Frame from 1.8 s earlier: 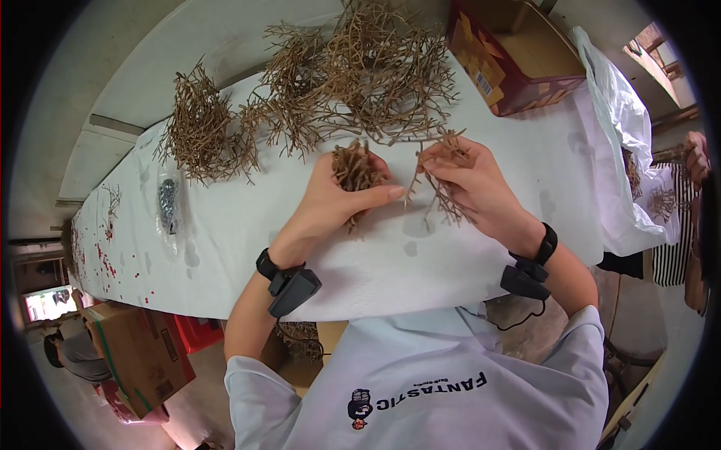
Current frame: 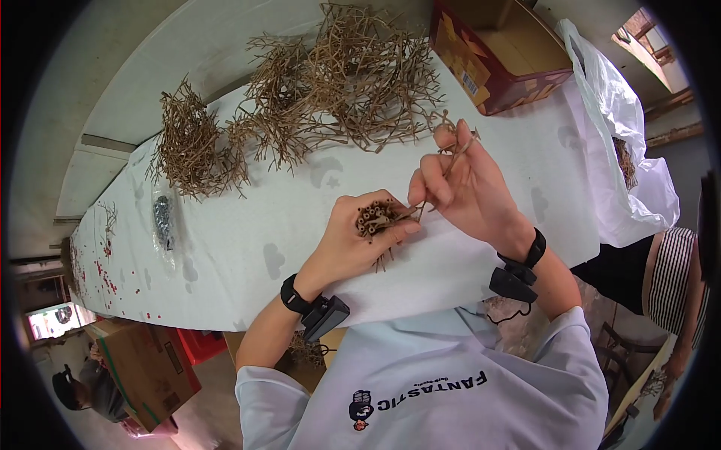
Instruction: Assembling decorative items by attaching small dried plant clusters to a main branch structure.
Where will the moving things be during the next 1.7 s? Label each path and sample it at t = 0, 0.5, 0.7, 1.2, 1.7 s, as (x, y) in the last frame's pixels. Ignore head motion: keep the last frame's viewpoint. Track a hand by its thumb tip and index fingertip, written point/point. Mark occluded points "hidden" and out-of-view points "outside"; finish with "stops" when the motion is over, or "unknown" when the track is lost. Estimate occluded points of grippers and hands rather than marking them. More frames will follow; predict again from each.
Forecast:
bundle of short dried twigs: (377, 222) (381, 233) (352, 221) (325, 203) (341, 209)
forked dried branch: (448, 166) (461, 162) (479, 155) (508, 111) (566, 173)
left hand: (411, 225)/(404, 216) (397, 221)/(397, 209) (345, 196)/(347, 192) (343, 195)/(342, 194) (365, 202)/(360, 203)
right hand: (464, 120)/(446, 149) (469, 122)/(455, 142) (506, 113)/(495, 127) (511, 110)/(492, 116) (548, 166)/(499, 167)

